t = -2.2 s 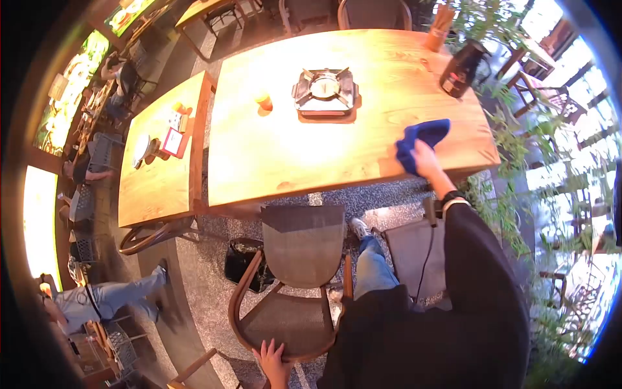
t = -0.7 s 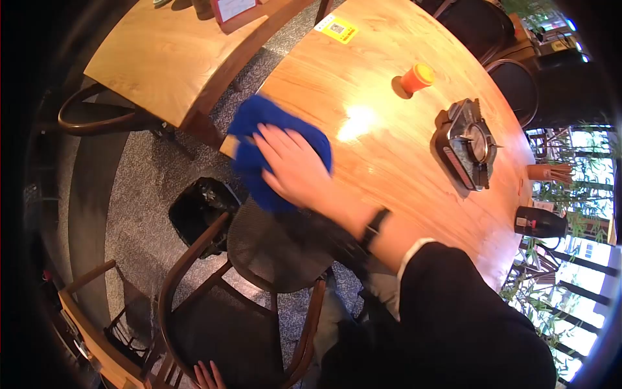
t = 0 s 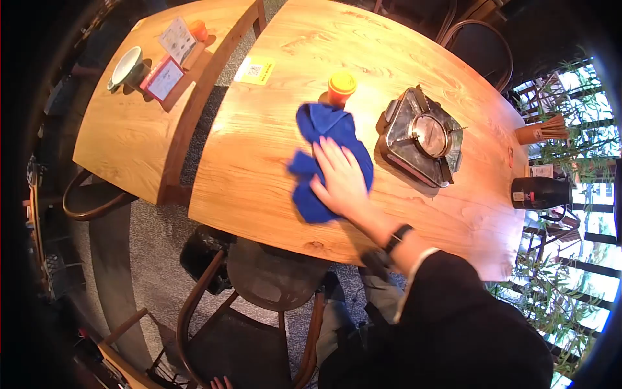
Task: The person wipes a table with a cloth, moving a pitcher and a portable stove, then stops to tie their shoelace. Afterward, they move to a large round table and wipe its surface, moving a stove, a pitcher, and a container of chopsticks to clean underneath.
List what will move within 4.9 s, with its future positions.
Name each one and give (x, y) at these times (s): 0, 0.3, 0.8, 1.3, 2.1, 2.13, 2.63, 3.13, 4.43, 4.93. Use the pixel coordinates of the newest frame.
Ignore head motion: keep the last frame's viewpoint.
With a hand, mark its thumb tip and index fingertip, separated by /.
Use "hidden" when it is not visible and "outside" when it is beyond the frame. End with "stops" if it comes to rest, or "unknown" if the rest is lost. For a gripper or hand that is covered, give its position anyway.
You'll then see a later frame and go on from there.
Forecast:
blue cloth: (328, 160) (308, 138) (431, 231) (375, 184) (381, 146) (385, 155) (372, 110) (477, 214) (465, 136) (468, 168)
portable gas stove: (421, 136) (421, 136) (421, 136) (421, 136) (421, 136) (421, 136) (421, 136) (421, 136) (435, 158) (422, 157)
left hand: outside/(224, 378) outside/(225, 378) outside/(225, 378) outside/(225, 378) outside/(225, 378) outside/(225, 377) outside/(227, 378) (258, 362)/(249, 353) (364, 201)/(348, 190) (382, 177)/(378, 145)
right hand: (317, 180)/(323, 147) (292, 150)/(296, 121) (423, 240)/(433, 215) (362, 193)/(369, 159) (365, 145)/(392, 122) (369, 154)/(393, 130) (357, 110)/(372, 89) (474, 215)/(485, 199) (468, 154)/(463, 137) (455, 189)/(455, 173)

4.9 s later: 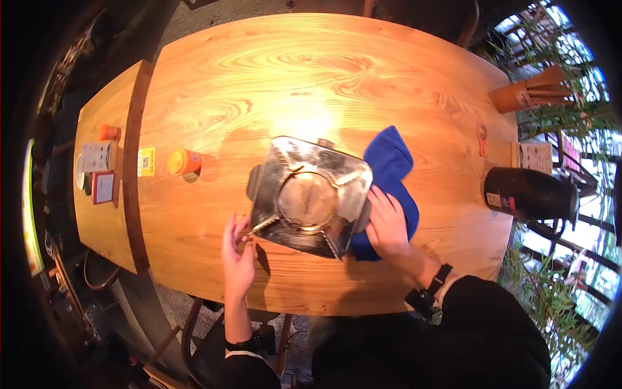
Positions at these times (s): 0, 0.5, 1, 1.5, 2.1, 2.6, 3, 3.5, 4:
blue cloth: (389, 190) (427, 251) (421, 268) (502, 246) (505, 216) (479, 214) (489, 208) (466, 237) (447, 168)
black thermos pitcher: (530, 194) (530, 194) (530, 194) (540, 188) (437, 294) (366, 274) (334, 242) (401, 219) (385, 225)
left hand: (250, 246)/(237, 215) (247, 289)/(240, 277) (485, 234)/(486, 213) (559, 233)/(554, 229) (442, 347)/(436, 322) (322, 342)/(318, 316) (286, 299)/(303, 296) (404, 287)/(414, 289) (382, 296)/(389, 294)
right hand: (368, 225)/(365, 204) (423, 279)/(424, 259) (406, 290)/(417, 272) (495, 248)/(508, 236) (494, 218)/(505, 200) (470, 224)/(476, 206) (486, 213)/(491, 200) (464, 256)/(468, 246) (441, 193)/(445, 176)

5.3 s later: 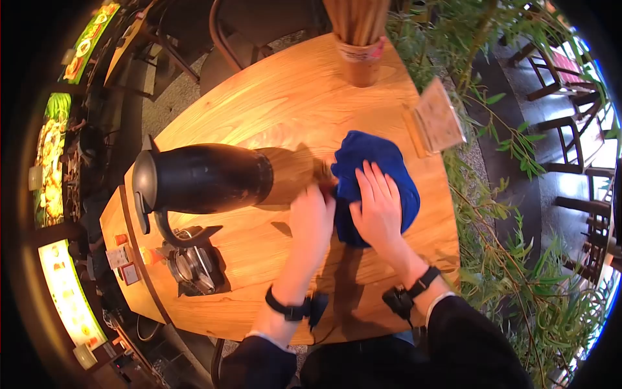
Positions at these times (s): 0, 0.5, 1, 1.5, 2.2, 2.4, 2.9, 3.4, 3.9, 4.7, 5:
blue cloth: (374, 187) (258, 98) (374, 225) (343, 158) (429, 215) (396, 225) (353, 209) (408, 301) (258, 299) (229, 321) (230, 368)
red bottle opener: hidden (301, 275) (299, 268) (294, 261) (315, 261) (317, 263) (285, 327) (277, 265) (269, 252) (269, 252) hidden
left hand: (328, 193)/(320, 193) (306, 291)/(295, 290) (304, 286)/(293, 285) (304, 279)/(292, 280) (321, 277)/(309, 278) (320, 279)/(309, 281) (294, 338)/(283, 339) (284, 282)/(283, 283) (274, 386)/(275, 384) outside outside
right hand: (359, 203)/(361, 171) (245, 104)/(239, 90) (373, 258)/(363, 237) (327, 178)/(327, 156) (408, 214)/(424, 190) (361, 251)/(370, 227) (343, 214)/(340, 194) (411, 306)/(406, 293) (248, 296)/(243, 282) (229, 323)/(219, 316) (220, 366)/(220, 364)

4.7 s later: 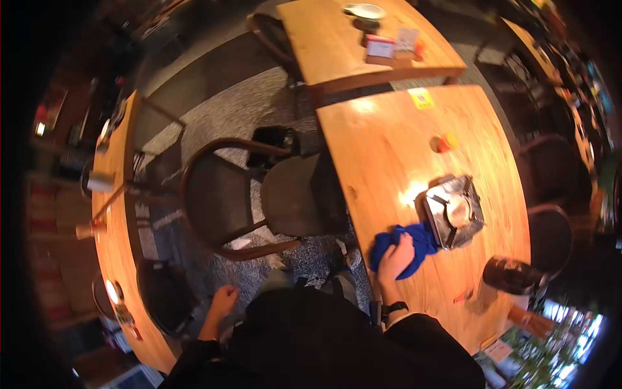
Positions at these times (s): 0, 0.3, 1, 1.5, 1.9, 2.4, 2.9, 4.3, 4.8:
blue cloth: (402, 249) (294, 217) (167, 201) (185, 130) (220, 100) (227, 281) (172, 352) hidden hidden
left hand: (236, 289)/(236, 289) (203, 294)/(205, 291) (178, 309)/(179, 306) (136, 159)/(141, 156) (157, 70)/(162, 68) (220, 36)/(226, 37) (234, 31)/(240, 33) unknown
right hand: (394, 245)/(403, 234) (303, 208)/(298, 203) (166, 193)/(167, 193) (184, 126)/(187, 125) (229, 102)/(232, 95) (222, 316)/(232, 327) (158, 362)/(165, 369) unknown

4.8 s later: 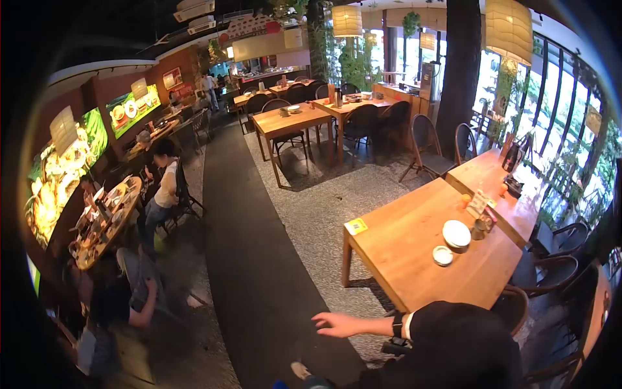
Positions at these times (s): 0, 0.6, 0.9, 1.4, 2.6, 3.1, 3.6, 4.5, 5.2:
blue cloth: hidden (261, 208) (268, 184) (328, 129) hidden hidden hidden (411, 120) (454, 153)
brown cloth: hidden hidden hidden hidden hidden hidden hidden (435, 137) (482, 195)

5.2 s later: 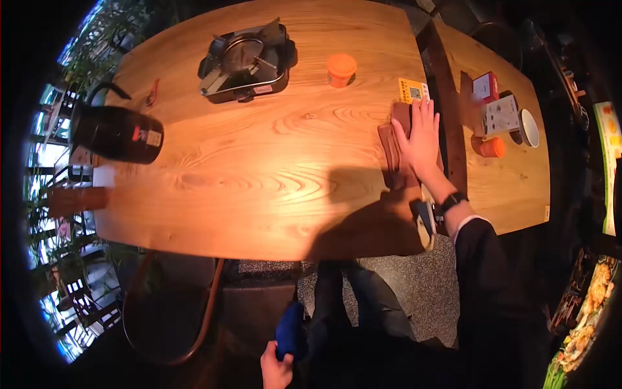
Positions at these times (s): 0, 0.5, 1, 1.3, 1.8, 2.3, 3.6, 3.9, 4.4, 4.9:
blue cloth: (291, 331) (306, 296) (276, 277) (222, 272) (169, 293) (178, 313) (146, 292) (142, 285) (120, 280) (135, 293)
brown cloth: (400, 144) (374, 185) (336, 225) (338, 207) (173, 214) (173, 216) (112, 174) (125, 203) (134, 207) (118, 147)
left hand: (288, 353)/(283, 349) (302, 317)/(296, 309) (265, 301)/(262, 291) (212, 298)/(207, 284) (166, 313)/(166, 304) (182, 333)/(180, 325) (145, 309)/(144, 303) (140, 301)/(139, 295) (113, 290)/(115, 288) (133, 310)/(133, 306)
right hand: (394, 137)/(412, 114) (358, 198)/(361, 169) (319, 241)/(313, 214) (327, 205)/(347, 174) (170, 234)/(164, 208) (172, 217)/(164, 191) (107, 180)/(105, 163) (120, 209)/(115, 193) (131, 218)/(122, 200) (110, 148)/(111, 129)

